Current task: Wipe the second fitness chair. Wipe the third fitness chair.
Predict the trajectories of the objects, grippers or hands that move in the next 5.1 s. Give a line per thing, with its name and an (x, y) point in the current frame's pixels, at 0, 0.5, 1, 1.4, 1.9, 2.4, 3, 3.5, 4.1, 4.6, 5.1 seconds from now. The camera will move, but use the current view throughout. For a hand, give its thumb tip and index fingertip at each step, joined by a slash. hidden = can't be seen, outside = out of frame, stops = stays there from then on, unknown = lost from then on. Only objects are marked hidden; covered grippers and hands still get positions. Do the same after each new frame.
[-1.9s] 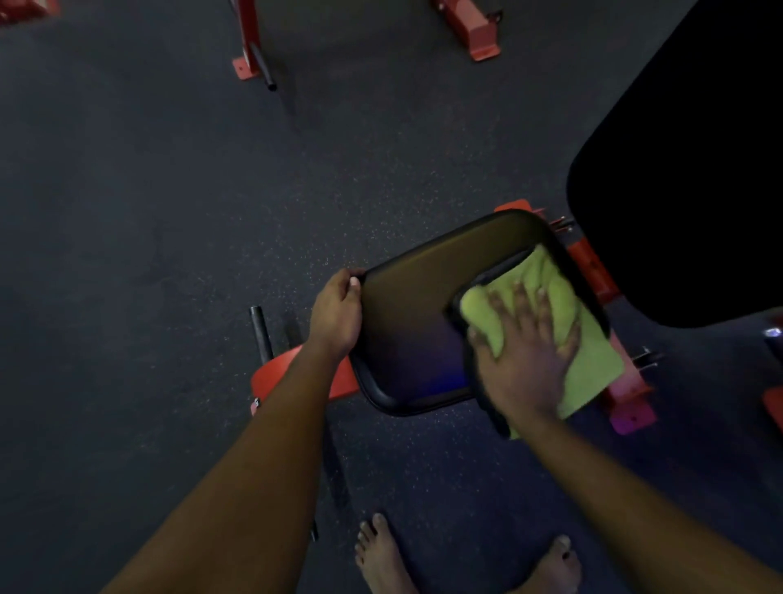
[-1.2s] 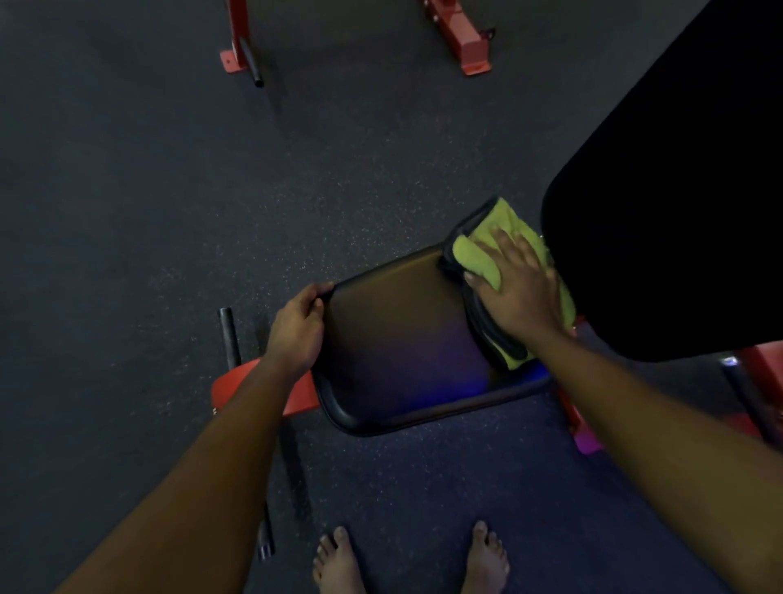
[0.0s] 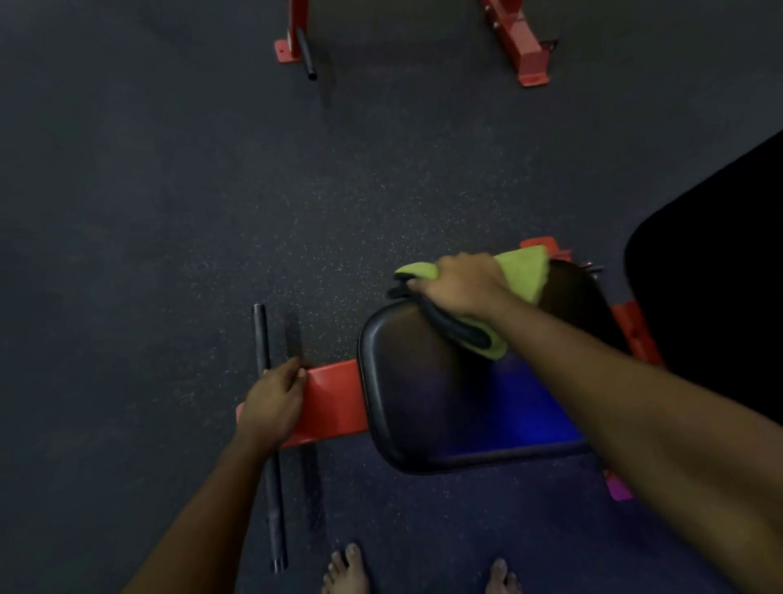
green microfiber cloth with black trim: (477, 294) (407, 326) (413, 390) (427, 452) (595, 427) (605, 352) (538, 380) outside hidden hidden hidden
left hand: (300, 373)/(310, 375) (288, 380)/(304, 378) (290, 376)/(298, 370) (303, 387)/(299, 376) (395, 332)/(383, 310) (391, 328)/(379, 307) (354, 347)/(370, 342) outside unknown
right hand: (411, 276)/(441, 275) (337, 333)/(364, 323) (345, 424)/(346, 372) (367, 490)/(384, 425) (576, 398)/(616, 390) (566, 295)/(594, 285) (471, 349)/(498, 312) outside unknown

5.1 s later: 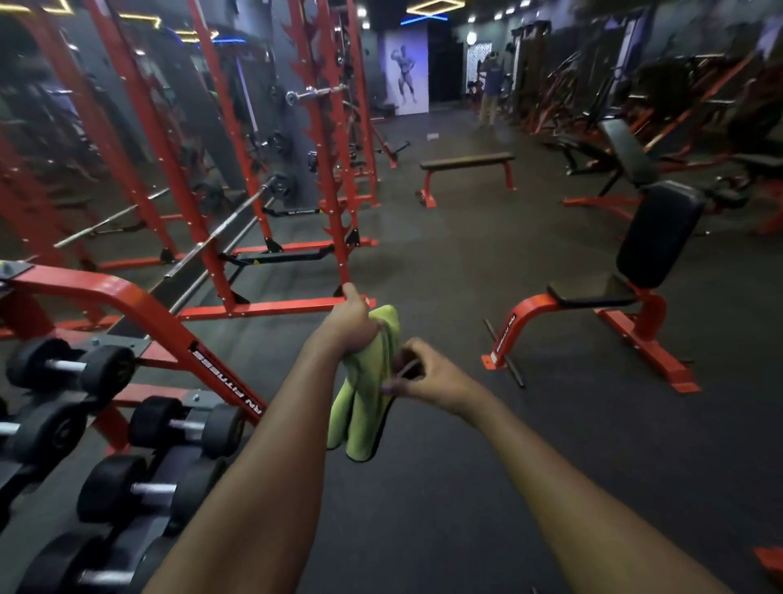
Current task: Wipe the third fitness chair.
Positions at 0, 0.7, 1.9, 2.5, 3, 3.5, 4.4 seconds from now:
green microfiber cloth with black trim: (367, 382) (397, 262) (475, 200) (506, 175) (529, 186) (561, 225) (573, 261)
left hand: (381, 320)/(347, 291) (356, 236)/(350, 232) (440, 179)/(434, 169) (475, 134)/(470, 140) (539, 147)/(538, 145) (544, 182)/(547, 183) (542, 261)/(542, 264)
right hand: (379, 392)/(398, 365) (431, 232)/(430, 227) (535, 185)/(530, 180) (563, 159)/(567, 165) (542, 161)/(547, 156) (569, 209)/(572, 201) (577, 269)/(574, 270)

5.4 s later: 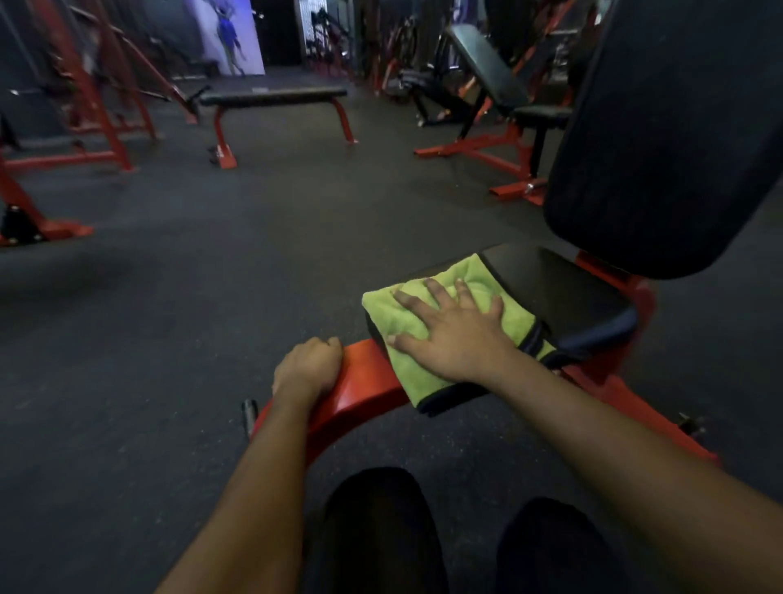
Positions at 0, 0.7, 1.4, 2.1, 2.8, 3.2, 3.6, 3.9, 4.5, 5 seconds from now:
green microfiber cloth with black trim: (453, 331) (445, 314) (432, 285) (432, 321) (533, 329) (545, 340) (585, 320) (528, 259) (470, 262) (510, 258)
left hand: (329, 340)/(325, 358) (330, 339)/(325, 357) (327, 341)/(321, 355) (328, 338)/(325, 355) (325, 337)/(321, 353) (366, 262)/(373, 286) (381, 276)/(379, 279) (379, 277)/(374, 276) (380, 276)/(383, 282) (379, 278)/(373, 274)
right hand: (389, 332)/(399, 287) (394, 299)/(400, 275) (372, 293)/(380, 270) (362, 326)/(368, 288) (476, 305)/(497, 283) (489, 313)/(507, 290) (533, 303)/(546, 281) (482, 238)/(495, 230) (434, 257)/(437, 256) (474, 242)/(479, 243)

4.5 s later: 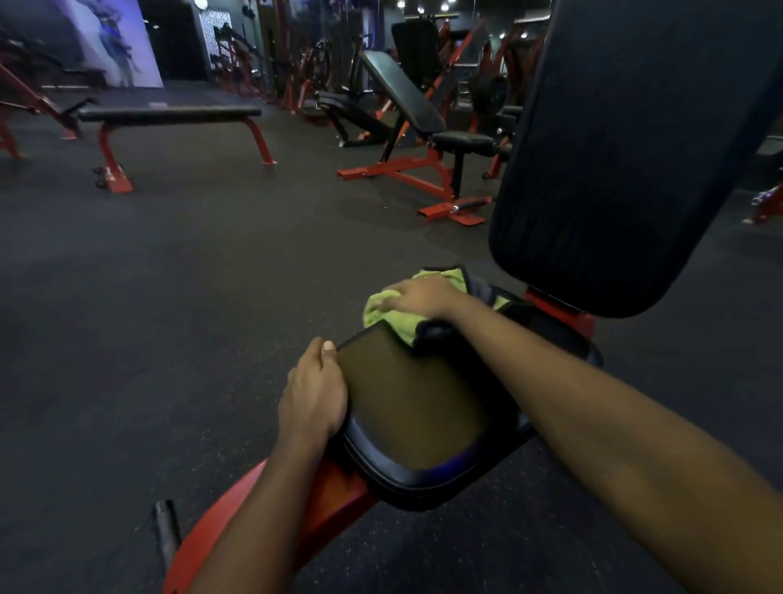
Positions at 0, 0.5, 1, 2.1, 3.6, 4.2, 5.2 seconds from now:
green microfiber cloth with black trim: (422, 306) (463, 299) (474, 297) (465, 326) (433, 437) (509, 414) (412, 300)
left hand: (325, 340)/(327, 342) (323, 342)/(314, 334) (322, 344)/(313, 335) (272, 411)/(270, 433) (260, 431)/(258, 447) (280, 415)/(278, 434) (283, 413)/(276, 431)
right hand: (383, 305)/(385, 300) (425, 285)/(428, 282) (434, 287)/(443, 277) (413, 315)/(431, 297) (355, 428)/(363, 378) (491, 388)/(529, 356) (370, 301)/(370, 292)

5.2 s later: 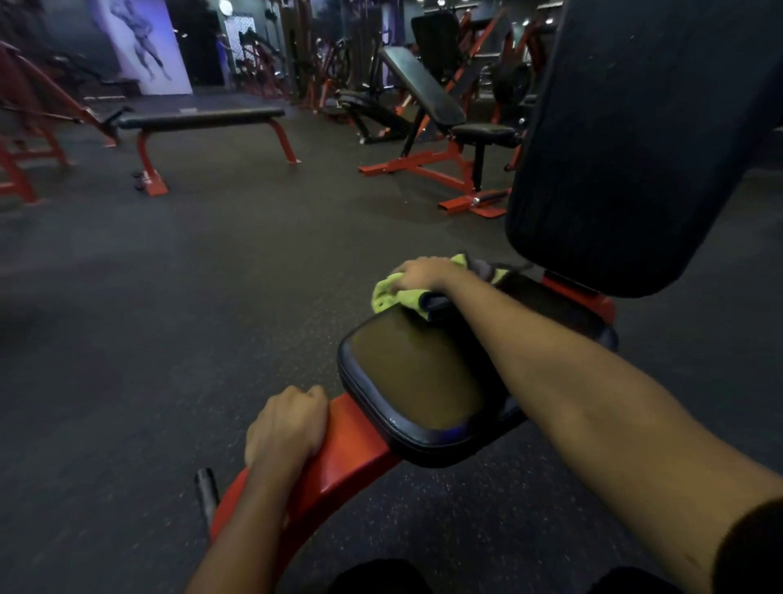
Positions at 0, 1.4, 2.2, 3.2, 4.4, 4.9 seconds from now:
green microfiber cloth with black trim: (428, 288) (419, 404) (589, 246) outside outside outside
left hand: (309, 389)/(303, 407) (261, 409)/(268, 420) (571, 207)/(550, 176) outside outside outside
right hand: (387, 288)/(388, 281) (345, 450)/(336, 404) (627, 146)/(581, 179) outside outside outside

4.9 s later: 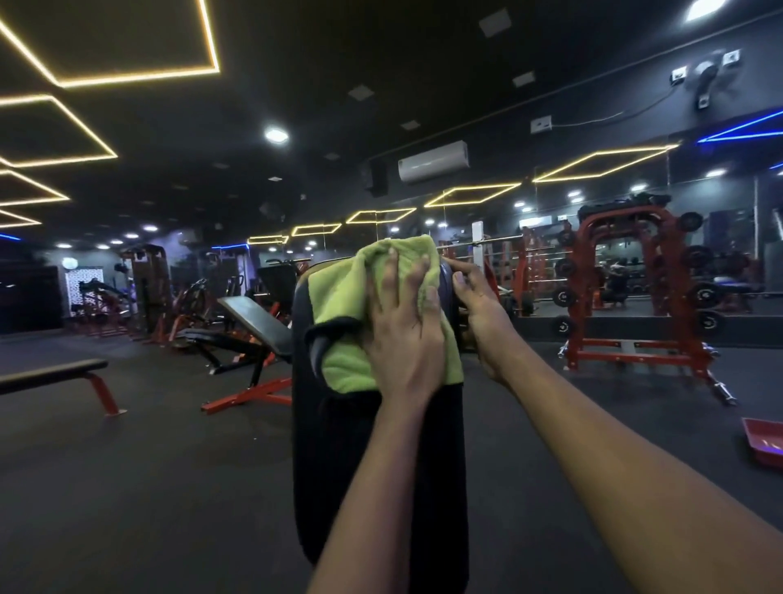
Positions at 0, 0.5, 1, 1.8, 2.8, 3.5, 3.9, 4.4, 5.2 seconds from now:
green microfiber cloth with black trim: (382, 316) (314, 349) (348, 305) (393, 419) (302, 456) (320, 563) (380, 509) (380, 585) (301, 533)
left hand: (432, 290)/(431, 258) (329, 312)/(314, 295) (399, 279)/(389, 244) (443, 389)/(425, 365) (326, 410)/(304, 392) (321, 531)/(300, 523) (418, 467)/(395, 435) (404, 540)/(378, 519) (282, 513)/(291, 498)
right hand: (454, 278)/(436, 269) (461, 278)/(437, 265) (457, 280)/(437, 268) (458, 293)/(442, 271) (461, 331)/(455, 305) (470, 423)/(453, 414) (456, 415)/(431, 424) (459, 417)/(429, 434) (474, 432)/(443, 469)

